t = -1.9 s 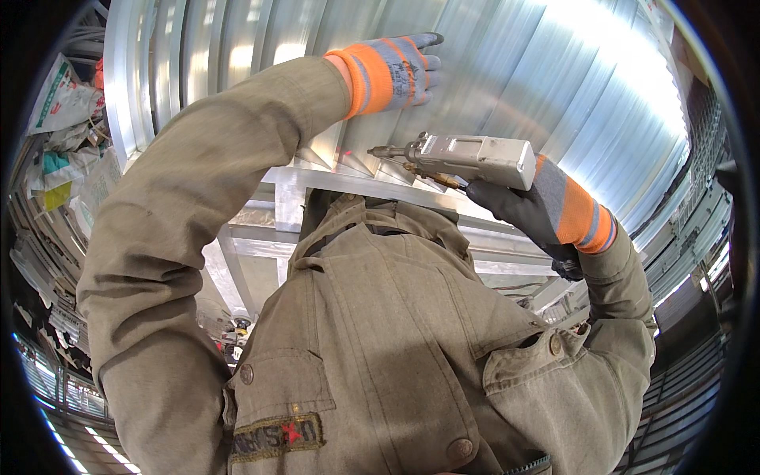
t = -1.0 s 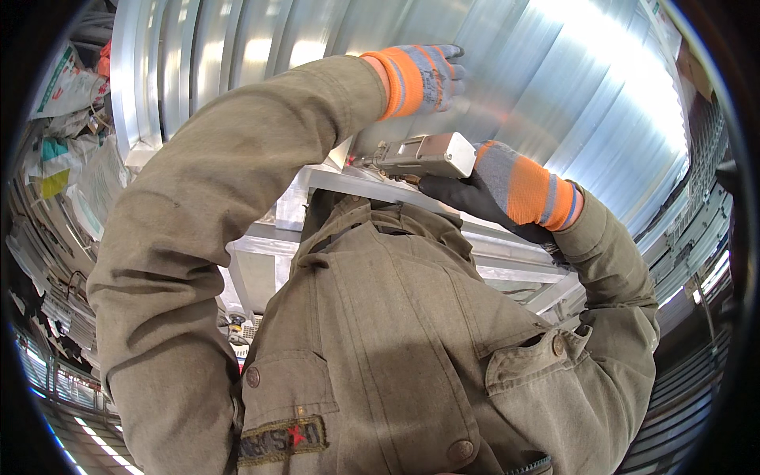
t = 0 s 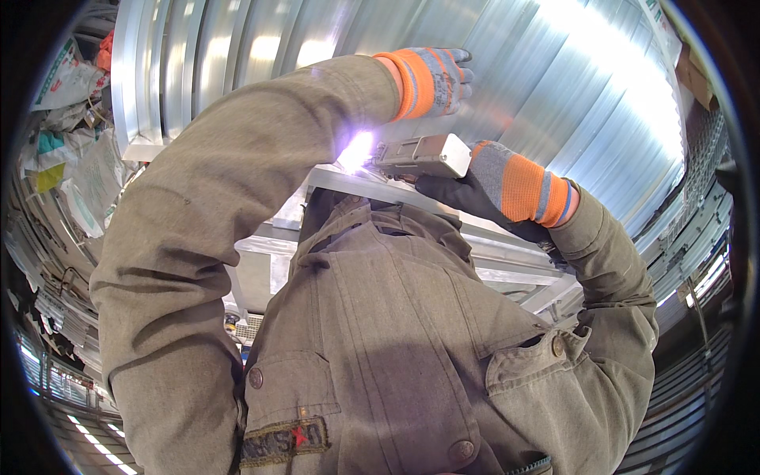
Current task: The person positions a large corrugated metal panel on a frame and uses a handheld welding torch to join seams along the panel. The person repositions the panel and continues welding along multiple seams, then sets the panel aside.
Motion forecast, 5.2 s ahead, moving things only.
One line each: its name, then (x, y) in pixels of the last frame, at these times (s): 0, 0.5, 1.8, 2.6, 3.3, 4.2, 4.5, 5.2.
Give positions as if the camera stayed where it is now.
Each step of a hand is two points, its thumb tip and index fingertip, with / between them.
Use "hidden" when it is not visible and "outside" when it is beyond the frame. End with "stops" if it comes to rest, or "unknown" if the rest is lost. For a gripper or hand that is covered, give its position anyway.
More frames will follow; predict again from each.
silver handheld welding torch: (427, 157) (433, 156) (441, 165) (459, 169) (483, 163) (442, 161) (439, 159) (432, 155)
left hand: (424, 97)/(438, 95) (430, 94)/(441, 94) (410, 89)/(423, 93) (411, 92)/(433, 90) (426, 95)/(430, 100) (432, 96)/(439, 101) (440, 97)/(443, 97) (433, 100)/(443, 100)
right hand: (424, 187)/(429, 174) (432, 185)/(416, 170) (443, 193)/(425, 174) (462, 201)/(449, 180) (481, 189)/(466, 170) (445, 187)/(447, 180) (439, 184)/(438, 180) (432, 182)/(425, 167)

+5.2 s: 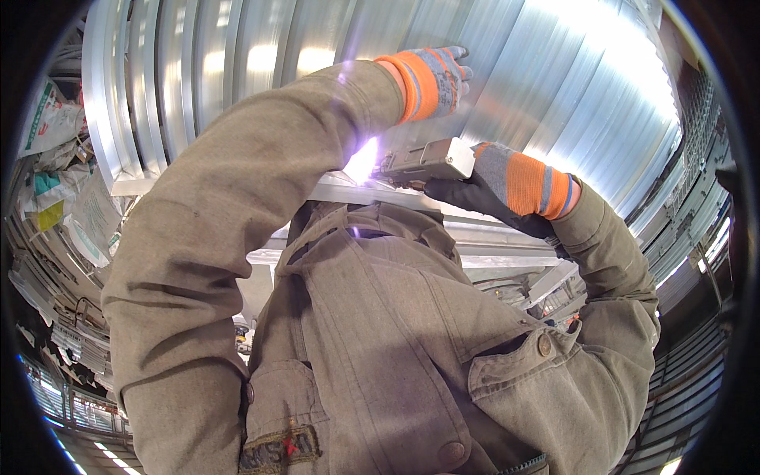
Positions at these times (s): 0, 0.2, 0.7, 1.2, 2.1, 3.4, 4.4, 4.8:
silver handheld welding torch: (431, 162) (430, 161) (432, 164) (434, 168) (448, 183) (420, 159) (413, 164) (426, 165)
left hand: (426, 98)/(436, 96) (423, 97)/(432, 97) (415, 97)/(423, 96) (294, 77)/(305, 55) (203, 118)/(201, 92) (192, 128)/(171, 128) stops
right hand: (434, 192)/(425, 174) (434, 191)/(422, 174) (440, 193)/(425, 181) (441, 197)/(432, 183) (447, 213)/(440, 198) (429, 186)/(422, 174) (420, 188)/(401, 171) (433, 191)/(416, 172)

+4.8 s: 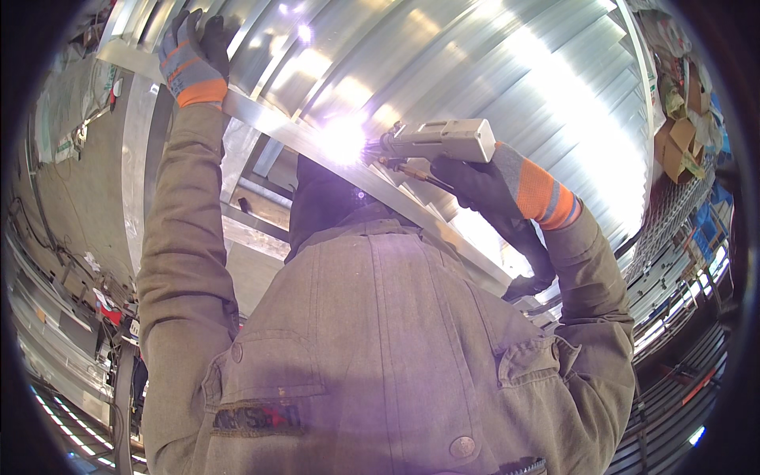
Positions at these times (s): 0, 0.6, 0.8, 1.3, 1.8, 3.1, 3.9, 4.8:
silver handheld welding torch: (441, 142) (449, 152) (453, 155) (502, 199) (513, 242) (501, 222) (513, 217) (515, 205)
left hand: (221, 18)/(200, 11) (223, 19)/(200, 11) (222, 20)/(199, 13) (221, 16)/(205, 7) (426, 114)/(473, 130) (455, 121)/(470, 125) (487, 133)/(501, 142) (481, 126)/(499, 137)
right hand: (443, 167)/(423, 150) (449, 179)/(432, 161) (452, 185)/(436, 170) (500, 229)/(485, 206) (504, 267)/(506, 244) (493, 248)/(490, 226) (508, 247)/(496, 225) (505, 237)/(496, 210)

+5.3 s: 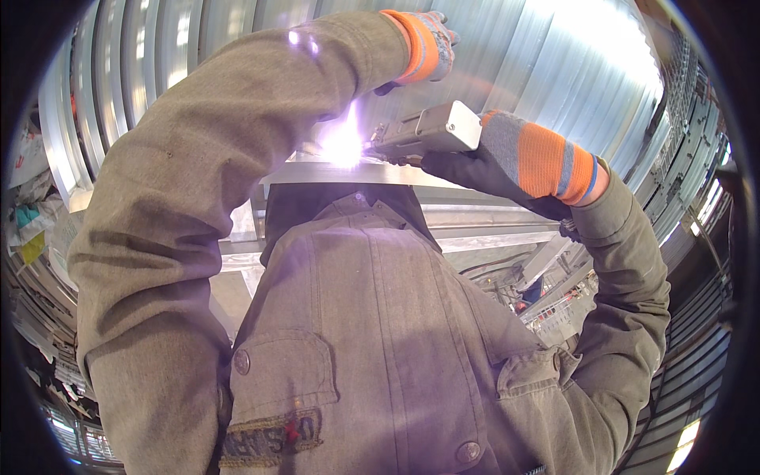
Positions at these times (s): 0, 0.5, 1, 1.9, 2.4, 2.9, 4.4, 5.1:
silver handheld welding torch: (430, 132) (436, 135) (437, 140) (446, 149) (501, 139) (501, 141) (456, 135) (454, 133)
left hand: (372, 75)/(400, 69) (372, 80)/(400, 68) (368, 80)/(397, 70) (385, 89)/(396, 79) (423, 86)/(423, 87) (422, 84)/(425, 83) (425, 79)/(436, 79) (430, 81)/(434, 81)
right hand: (433, 166)/(407, 145) (438, 171)/(416, 150) (436, 171)/(418, 155) (447, 178)/(435, 163) (501, 166)/(487, 149) (503, 166)/(491, 153) (463, 164)/(453, 149) (459, 160)/(446, 148)

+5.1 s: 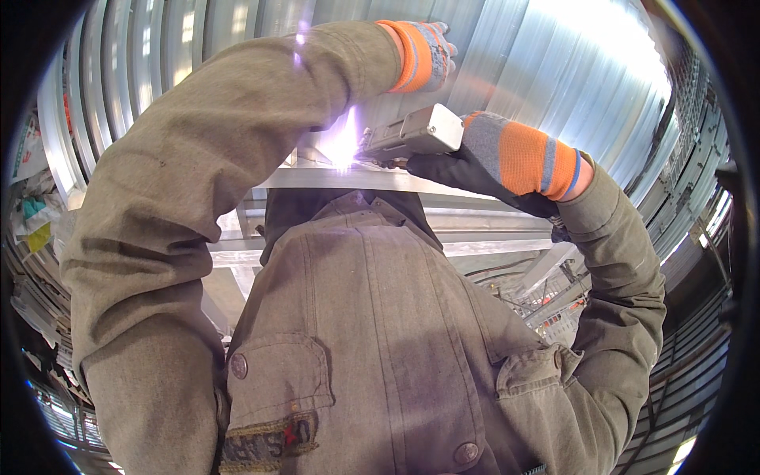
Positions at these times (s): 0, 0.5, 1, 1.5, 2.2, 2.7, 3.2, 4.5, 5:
silver handheld welding torch: (416, 134) (427, 136) (439, 140) (451, 144) (465, 154) (522, 150) (523, 153) (474, 142) (464, 145)
left hand: (403, 74)/(409, 74) (395, 75)/(407, 73) (384, 77)/(406, 75) (379, 74)/(405, 73) (414, 73)/(420, 73) (422, 81)/(435, 85) (425, 85)/(434, 85) (412, 81)/(434, 83) (421, 82)/(435, 83)
right hand: (419, 169)/(409, 152) (431, 169)/(414, 153) (441, 174)/(422, 160) (453, 177)/(435, 163) (462, 184)/(441, 164) (520, 181)/(504, 162) (525, 182)/(508, 164) (474, 170)/(468, 163) (466, 174)/(454, 161)

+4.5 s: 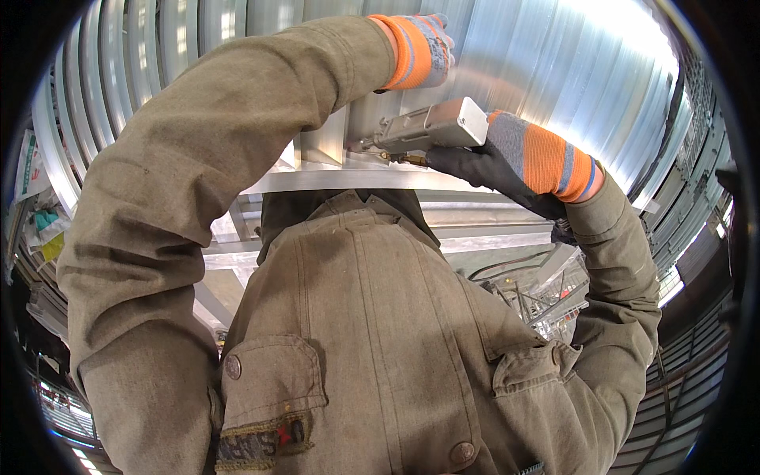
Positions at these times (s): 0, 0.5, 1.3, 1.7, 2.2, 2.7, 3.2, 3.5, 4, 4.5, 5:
silver handheld welding torch: (435, 129) (423, 135) (419, 129) (426, 131) (436, 132) (446, 134) (460, 146) (472, 153) (459, 143) (457, 133) (457, 133)
left hand: (377, 69)/(403, 69) (386, 69)/(403, 69) (388, 73)/(423, 68) (385, 73)/(421, 65) (380, 73)/(414, 63) (383, 71)/(412, 67) (383, 66)/(408, 52) (154, 88)/(131, 83) (134, 174)/(131, 201) (131, 183)/(134, 206) (134, 178)/(134, 205)
right hand: (433, 163)/(433, 155) (424, 169)/(415, 154) (421, 165)/(406, 146) (430, 167)/(409, 147) (437, 171)/(420, 151) (447, 167)/(428, 153) (457, 178)/(445, 159) (474, 191)/(462, 166) (470, 178)/(446, 155) (468, 168)/(450, 145) (467, 170)/(446, 142)

